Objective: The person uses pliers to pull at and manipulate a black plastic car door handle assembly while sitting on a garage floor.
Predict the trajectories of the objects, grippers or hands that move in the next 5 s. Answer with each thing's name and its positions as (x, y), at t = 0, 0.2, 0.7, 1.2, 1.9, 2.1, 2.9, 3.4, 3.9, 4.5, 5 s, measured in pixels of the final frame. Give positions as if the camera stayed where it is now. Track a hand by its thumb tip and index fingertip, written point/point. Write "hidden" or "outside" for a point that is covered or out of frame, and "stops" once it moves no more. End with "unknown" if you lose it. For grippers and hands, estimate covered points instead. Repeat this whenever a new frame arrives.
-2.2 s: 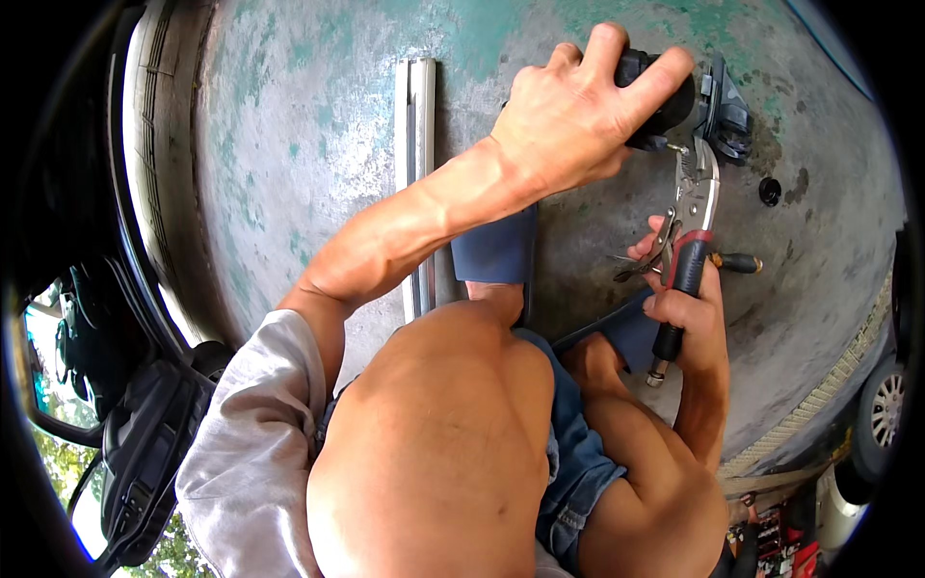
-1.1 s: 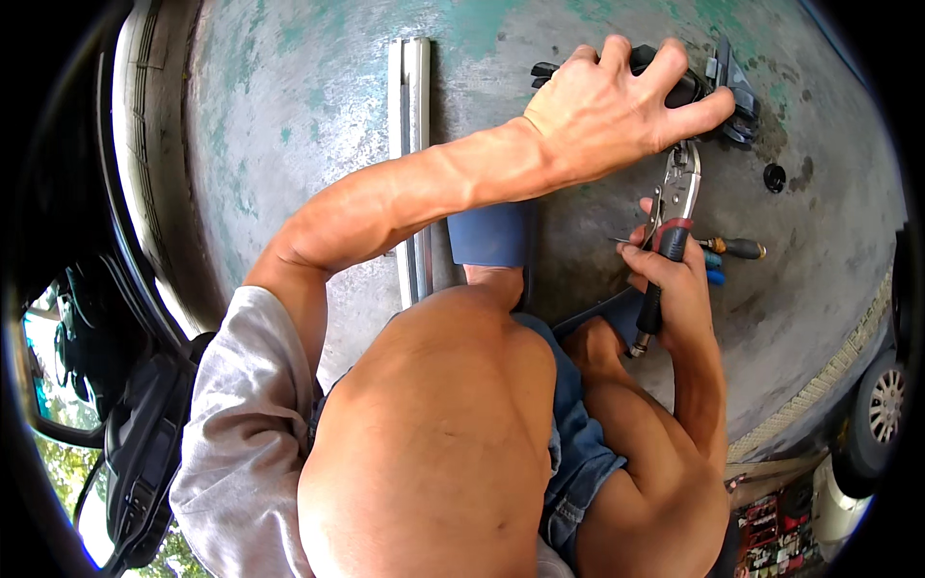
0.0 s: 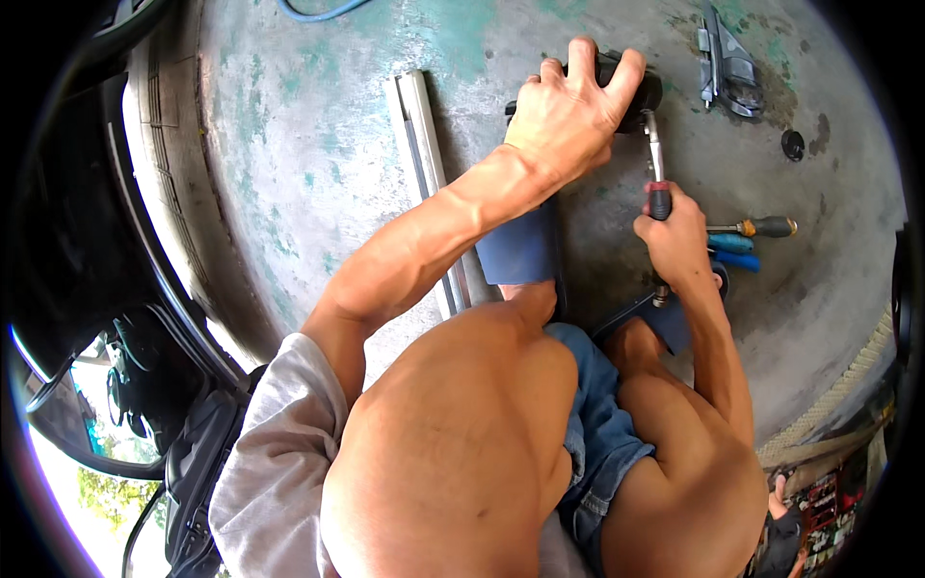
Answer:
black plastic handle assembly: (614, 90) (601, 80) (587, 104) (606, 110) (587, 138) (586, 137) (588, 134) (595, 130) (599, 132) (577, 133) (574, 137)
locking pliers with red and black grip: (658, 192) (675, 185) (687, 214) (688, 217) (686, 218) (677, 214) (676, 213) (681, 210) (676, 206) (620, 184) (616, 186)
left hand: (598, 123)/(625, 62) (604, 132)/(597, 37) (636, 169)/(584, 59) (624, 175)/(596, 43) (619, 197)/(587, 116) (617, 201)/(575, 113) (618, 214)/(581, 107) (619, 216)/(586, 100) (624, 203)/(610, 105) (579, 166)/(576, 80) (572, 170)/(573, 87)
right hand: (647, 219)/(652, 201) (668, 212)/(678, 173) (689, 232)/(715, 170) (682, 240)/(716, 170) (686, 245)/(733, 161) (679, 244)/(726, 159) (672, 236)/(719, 160) (676, 234)/(726, 159) (672, 229)/(711, 159) (626, 211)/(633, 180) (615, 211)/(618, 184)

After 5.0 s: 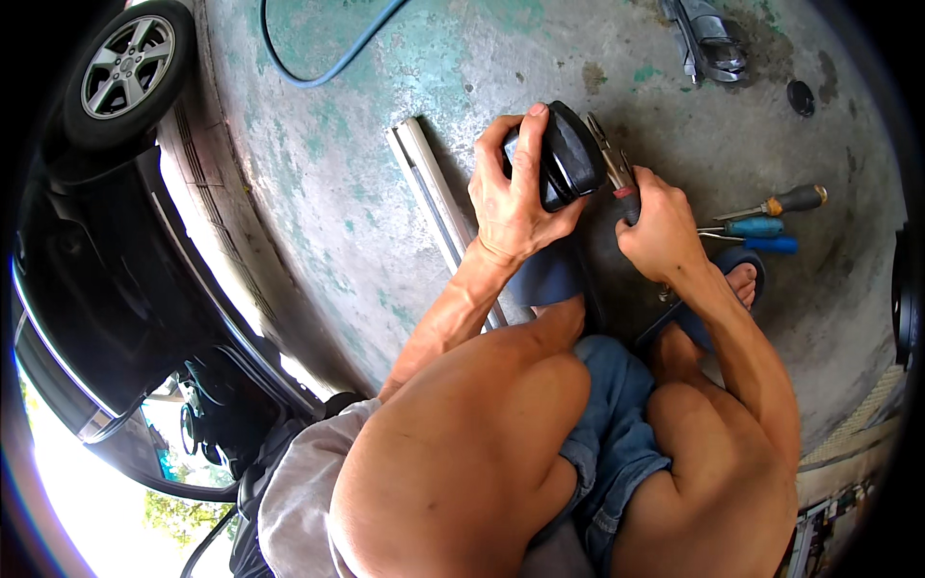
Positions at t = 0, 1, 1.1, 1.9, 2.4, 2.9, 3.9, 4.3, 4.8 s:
black plastic handle assembly: (561, 155) (553, 147) (553, 148) (546, 189) (569, 202) (564, 188) (548, 188) (583, 167) (608, 117)
locking pliers with red and black grip: (626, 191) (621, 176) (621, 177) (650, 212) (660, 228) (641, 234) (631, 266) (682, 218) (710, 181)
left hand: (573, 185)/(538, 107) (564, 171)/(525, 102) (563, 173)/(527, 106) (573, 220)/(509, 155) (595, 245)/(541, 161) (571, 225)/(543, 135) (508, 199)/(583, 208) (583, 136)/(603, 117) (545, 181)/(454, 77)
right hand: (630, 216)/(629, 188) (612, 194)/(632, 156) (612, 195)/(633, 153) (661, 256)/(669, 186) (665, 268)/(680, 207) (649, 287)/(650, 233) (666, 287)/(652, 219) (692, 274)/(697, 195) (687, 274)/(680, 207)

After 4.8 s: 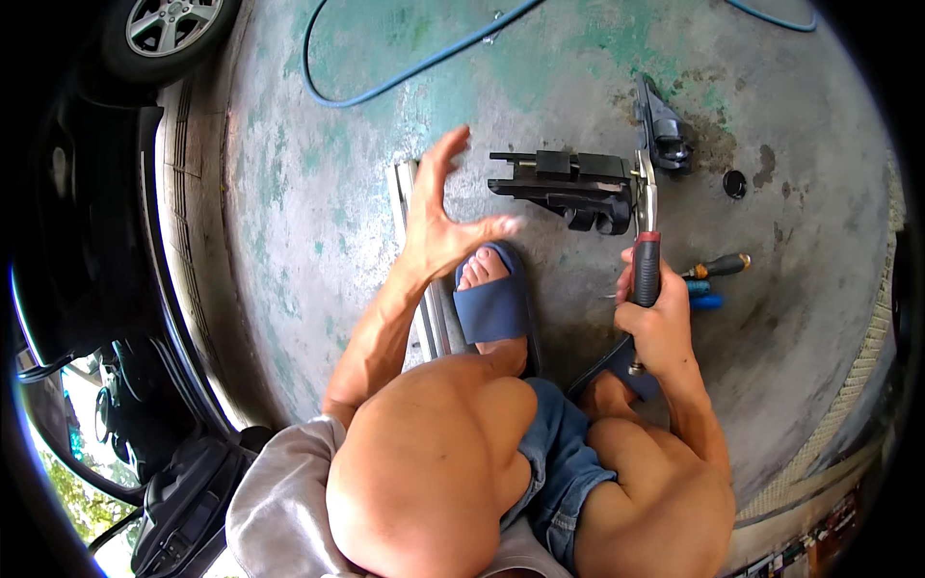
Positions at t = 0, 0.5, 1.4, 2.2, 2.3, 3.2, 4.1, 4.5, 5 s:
black plastic handle assembly: (575, 188) (547, 167) (550, 213) (552, 233) (559, 224) (554, 222) (558, 175) (559, 226) (621, 119)
locking pliers with red and black grip: (646, 241) (630, 227) (631, 251) (669, 223) (673, 232) (680, 221) (644, 251) (703, 218) (691, 251)
left hand: (522, 226)/(473, 133) (531, 158)/(535, 125) (495, 154)/(526, 165) (533, 165)/(579, 184) (530, 158)/(569, 171) (534, 147)/(552, 161) (534, 126)/(554, 128) (559, 146)/(571, 161) (537, 191)/(518, 142)
right hand: (622, 311)/(620, 262) (600, 311)/(591, 254) (632, 283)/(657, 221) (705, 232)/(690, 169) (696, 244)/(698, 177) (696, 213)/(705, 158) (632, 294)/(636, 218) (735, 186)/(704, 156) (678, 285)/(722, 202)

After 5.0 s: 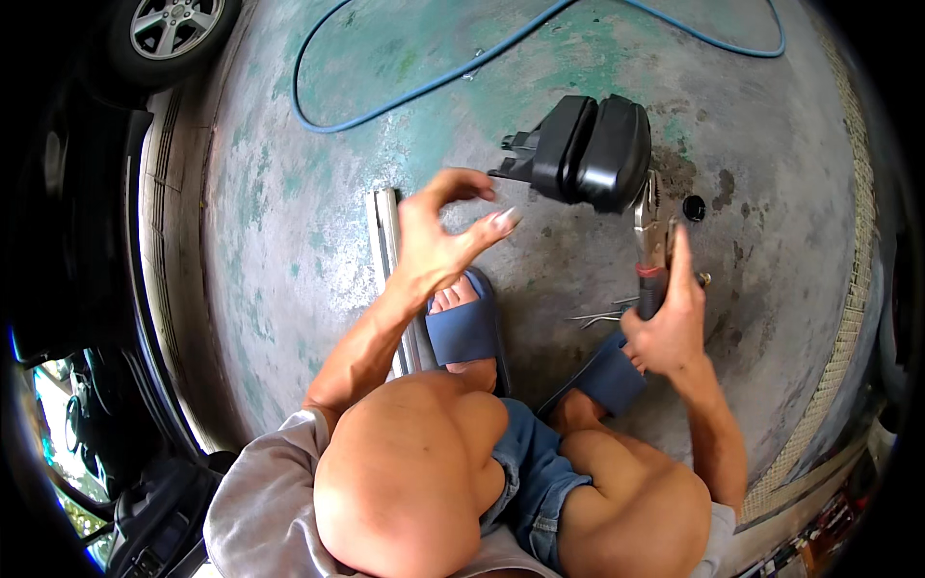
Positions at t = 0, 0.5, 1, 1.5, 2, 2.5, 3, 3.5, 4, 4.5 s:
black plastic handle assembly: (585, 150) (551, 180) (554, 274) (586, 177) (532, 190) (525, 216) (537, 218) (540, 177) (479, 196) (475, 212)
locking pliers with red and black grip: (652, 269) (615, 299) (632, 315) (647, 247) (607, 256) (614, 256) (656, 231) (589, 290) (571, 312) (582, 324)
left hand: (507, 217)/(491, 172) (535, 249)/(547, 136) (482, 284)/(520, 311) (452, 205)/(527, 142) (489, 185)/(531, 142) (459, 159)/(513, 149) (476, 147)/(535, 166) (525, 241)/(530, 106) (472, 334)/(546, 176) (514, 305)/(577, 234)
right hand: (641, 301)/(679, 222) (603, 346)/(634, 258) (656, 289)/(618, 237) (609, 322)/(615, 247) (567, 330)/(577, 260) (596, 270)/(654, 195) (659, 227)/(685, 164) (577, 371)/(550, 279) (597, 414)/(509, 304) (613, 425)/(521, 308)

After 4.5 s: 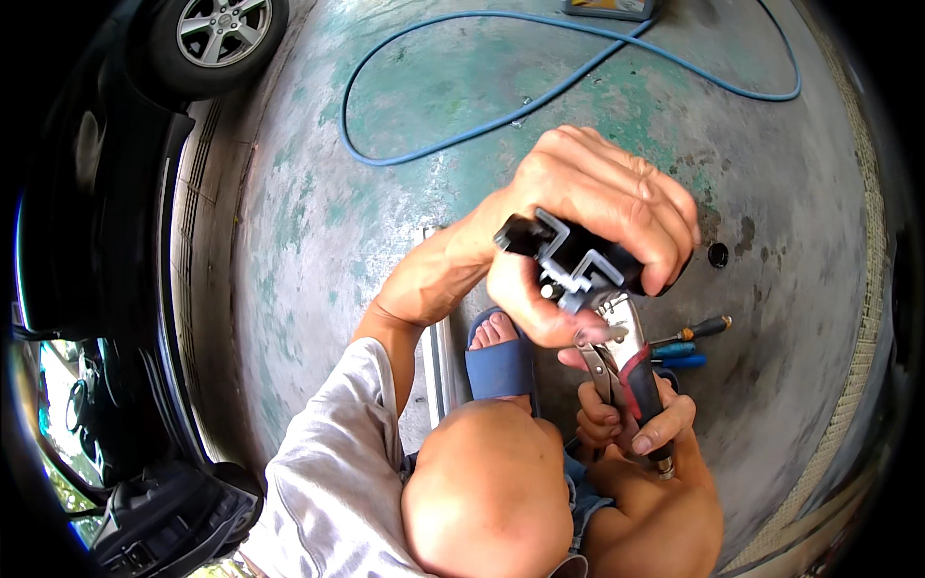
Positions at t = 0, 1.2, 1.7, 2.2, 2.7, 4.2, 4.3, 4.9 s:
black plastic handle assembly: (575, 260) (622, 212) (621, 224) (613, 271) (641, 189) (649, 189) (655, 190) (589, 251)
locking pliers with red and black grip: (630, 361) (679, 261) (658, 276) (702, 275) (663, 289) (694, 265) (703, 265) (649, 316)
left hand: (606, 338)/(650, 284) (589, 156)/(613, 174) (617, 192)/(624, 197) (606, 216)/(628, 238) (577, 231)/(615, 204) (629, 177)/(630, 167) (633, 186)/(623, 162) (581, 265)/(635, 226)
right hand: (653, 450)/(576, 346) (667, 286)/(707, 217) (625, 323)/(648, 259) (715, 279)/(726, 227) (633, 350)/(643, 274) (668, 291)/(701, 237) (664, 299)/(693, 244) (665, 381)/(642, 359)

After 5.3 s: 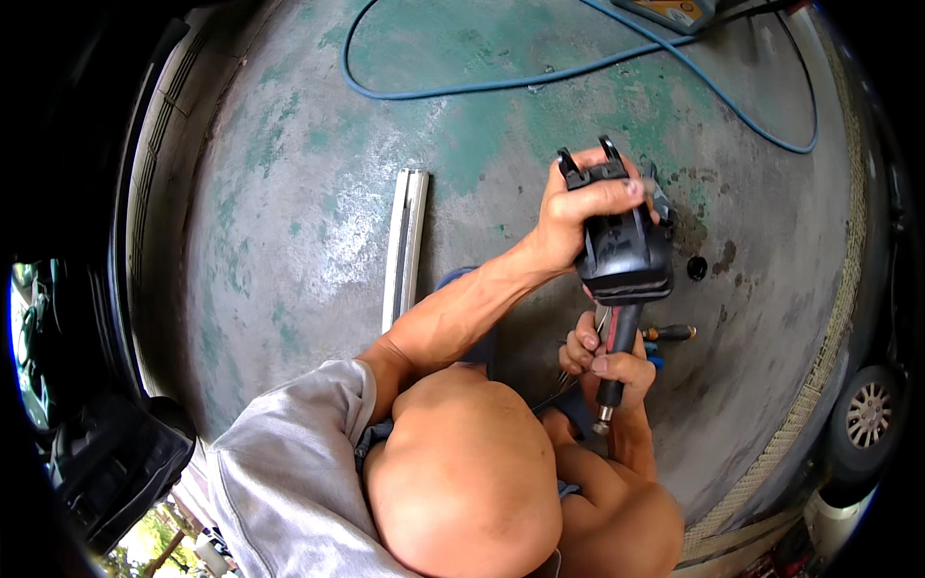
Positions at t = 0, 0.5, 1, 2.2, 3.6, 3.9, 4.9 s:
black plastic handle assembly: (619, 236) (613, 207) (647, 162) (587, 190) (619, 197) (610, 199) (581, 226)
locking pliers with red and black grip: (619, 329) (668, 265) (639, 286) (616, 307) (647, 271) (656, 266) (667, 250)
left hand: (630, 188)/(635, 189) (561, 133)/(603, 158) (579, 156)/(603, 112) (580, 159)/(591, 160) (621, 144)/(617, 147) (597, 126)/(605, 150) (572, 158)/(585, 180)
right hand: (604, 363)/(600, 335) (652, 257)/(706, 232) (607, 344)/(613, 263) (585, 372)/(585, 287) (609, 317)/(621, 250) (639, 281)/(708, 222) (671, 251)/(699, 212)

